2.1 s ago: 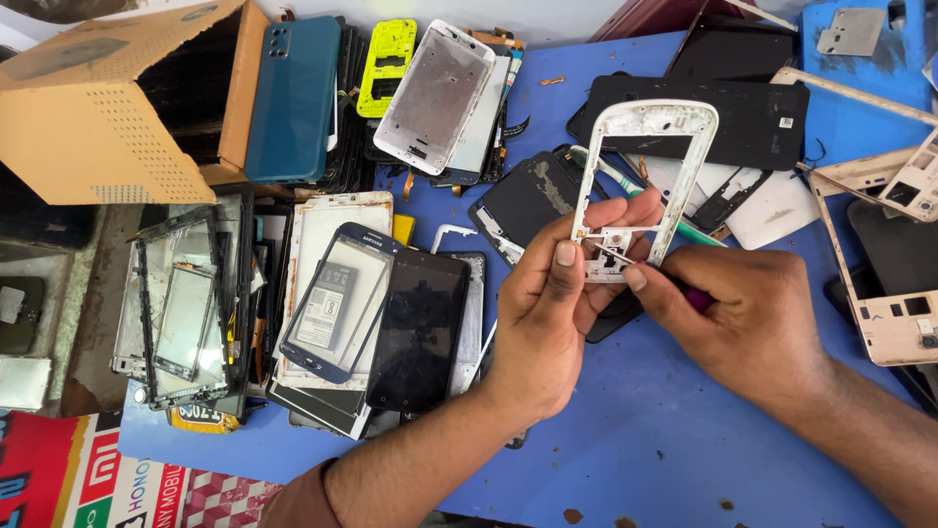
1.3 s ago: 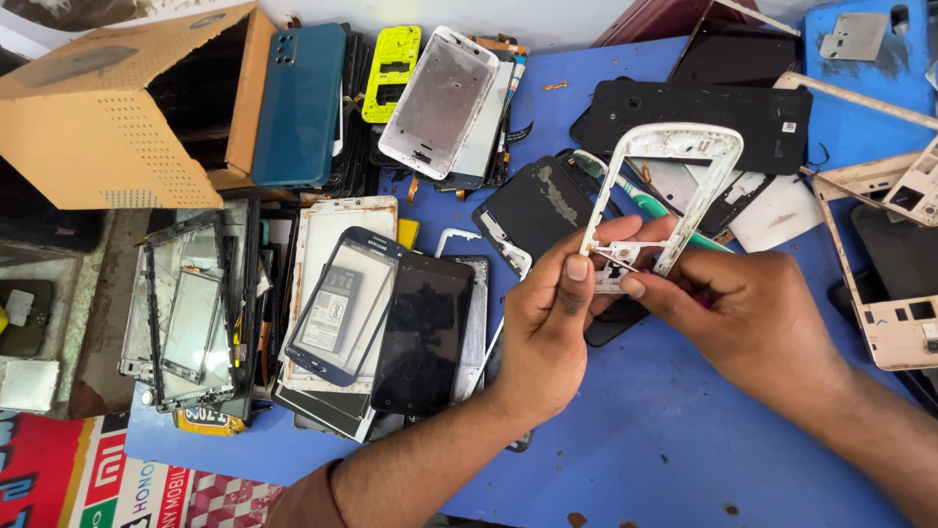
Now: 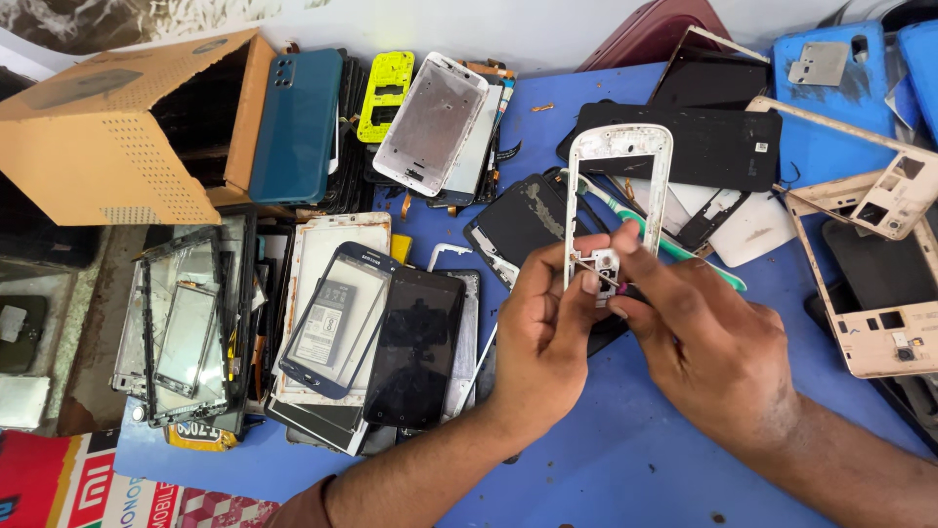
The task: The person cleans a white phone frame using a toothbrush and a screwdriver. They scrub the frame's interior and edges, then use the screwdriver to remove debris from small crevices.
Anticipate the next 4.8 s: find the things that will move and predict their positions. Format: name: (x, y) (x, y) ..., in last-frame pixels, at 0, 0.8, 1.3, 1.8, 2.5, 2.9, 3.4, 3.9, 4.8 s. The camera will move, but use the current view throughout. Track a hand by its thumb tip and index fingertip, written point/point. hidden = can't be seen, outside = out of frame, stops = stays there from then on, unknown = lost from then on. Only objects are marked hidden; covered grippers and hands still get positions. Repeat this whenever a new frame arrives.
white phone frame: (616, 213) (639, 234) (645, 237) (623, 243) (617, 244) (602, 237) (600, 237) (600, 236) (606, 241)
left hand: (589, 276)/(606, 244) (606, 277)/(614, 258) (608, 277)/(616, 266) (596, 268)/(603, 256) (589, 266)/(607, 230) (594, 272)/(603, 225) (579, 264)/(594, 223) (579, 266)/(595, 224) (582, 268)/(589, 243)
right hand: (619, 303)/(634, 232) (630, 302)/(610, 244) (635, 305)/(615, 249) (630, 306)/(618, 245) (636, 300)/(641, 239) (626, 295)/(629, 248) (626, 292)/(623, 264) (621, 295)/(612, 260) (621, 285)/(615, 255)

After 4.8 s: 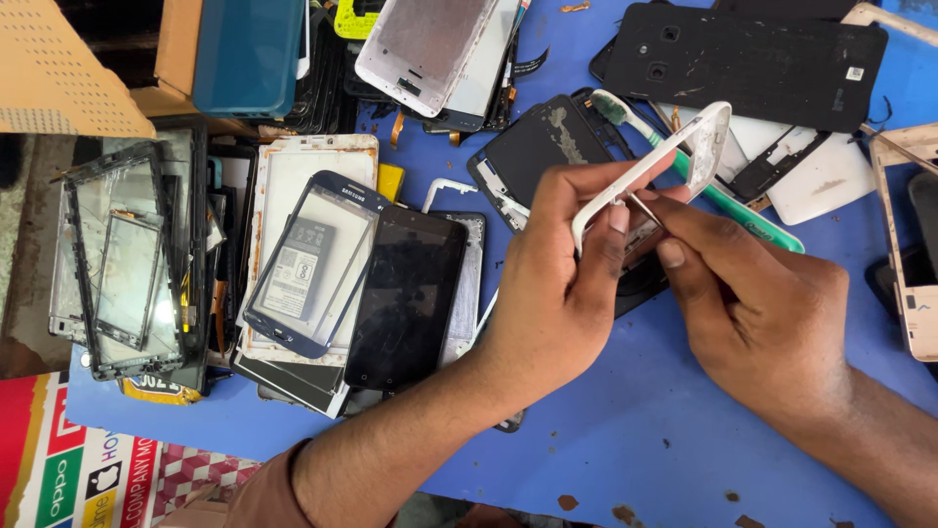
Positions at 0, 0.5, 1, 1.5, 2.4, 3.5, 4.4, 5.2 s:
white phone frame: (657, 179) (646, 204) (653, 217) (650, 215) (644, 225) (642, 221) (653, 158) (609, 160)
purple-handled screwdriver: (670, 235) (670, 235) (666, 234) (664, 232) (675, 232) (668, 232) (697, 220) hidden
left hand: (622, 212)/(631, 180) (589, 186)/(614, 161) (593, 183)/(623, 168) (591, 182)/(623, 167) (612, 190)/(633, 185) (595, 192)/(621, 173) (670, 247)/(648, 141) (685, 268)/(650, 159)
right hand: (664, 236)/(662, 197) (662, 241)/(662, 195) (660, 244)/(662, 182) (661, 240)/(661, 181) (661, 241)/(669, 206) (660, 241)/(674, 218) (694, 223)/(690, 181) (714, 229)/(696, 197)

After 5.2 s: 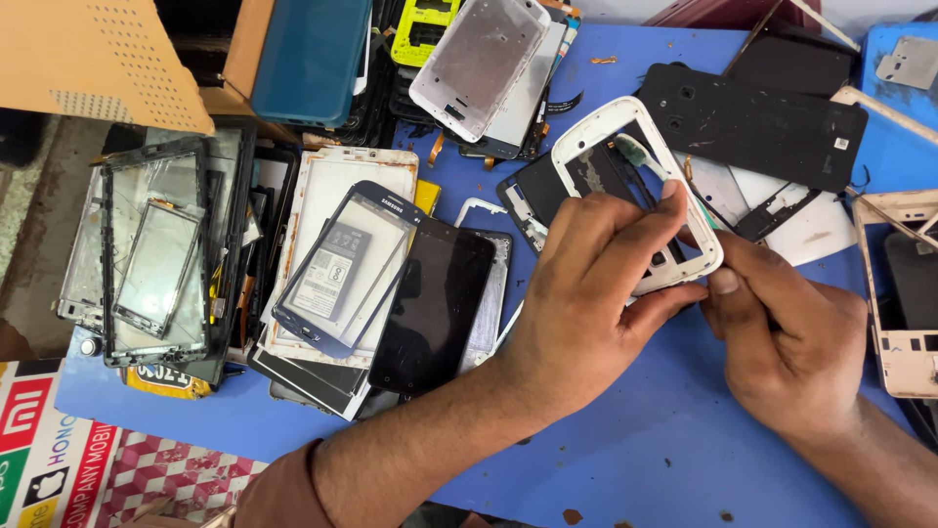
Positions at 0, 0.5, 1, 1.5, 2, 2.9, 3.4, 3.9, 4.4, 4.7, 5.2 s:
white phone frame: (636, 195) (655, 209) (700, 213) (702, 223) (700, 223) (679, 192) (647, 204) (678, 274) (682, 286) (666, 234) (669, 220)
purple-handled screwdriver: hidden hidden (730, 261) (702, 263) (718, 256) (818, 225) (767, 240) (821, 242) (803, 254) (811, 229) (726, 269)
left hand: (700, 299)/(677, 196) (712, 317)/(682, 204) (686, 276)/(692, 204) (631, 221)/(643, 198) (640, 218)/(635, 204) (695, 273)/(635, 175) (617, 200)/(591, 150) (664, 245)/(694, 229) (675, 286)/(701, 257) (657, 249)/(679, 205) (659, 243)/(679, 199)
right hand: (725, 265)/(709, 235) (728, 273)/(712, 243) (727, 269)/(723, 240) (697, 268)/(715, 234) (713, 259)/(729, 227) (732, 240)/(753, 228) (709, 258)/(717, 231) (755, 229)/(764, 239) (737, 231)/(760, 223) (790, 236)/(812, 173) (714, 273)/(723, 243)

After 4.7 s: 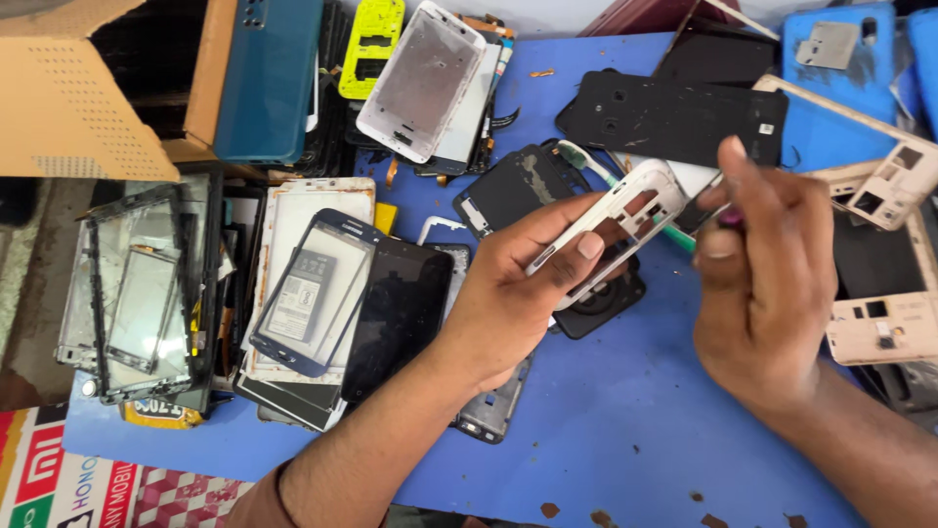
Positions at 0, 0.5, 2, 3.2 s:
white phone frame: (608, 232) (604, 218) (596, 218) (595, 216)
purple-handled screwdriver: (728, 216) (663, 259) (671, 272) (659, 274)
left hand: (597, 245)/(620, 204) (593, 239)/(614, 198) (595, 245)/(597, 197) (596, 237)/(606, 197)
right hand: (712, 223)/(723, 165) (656, 264)/(655, 235) (660, 263)/(661, 232) (651, 270)/(652, 238)

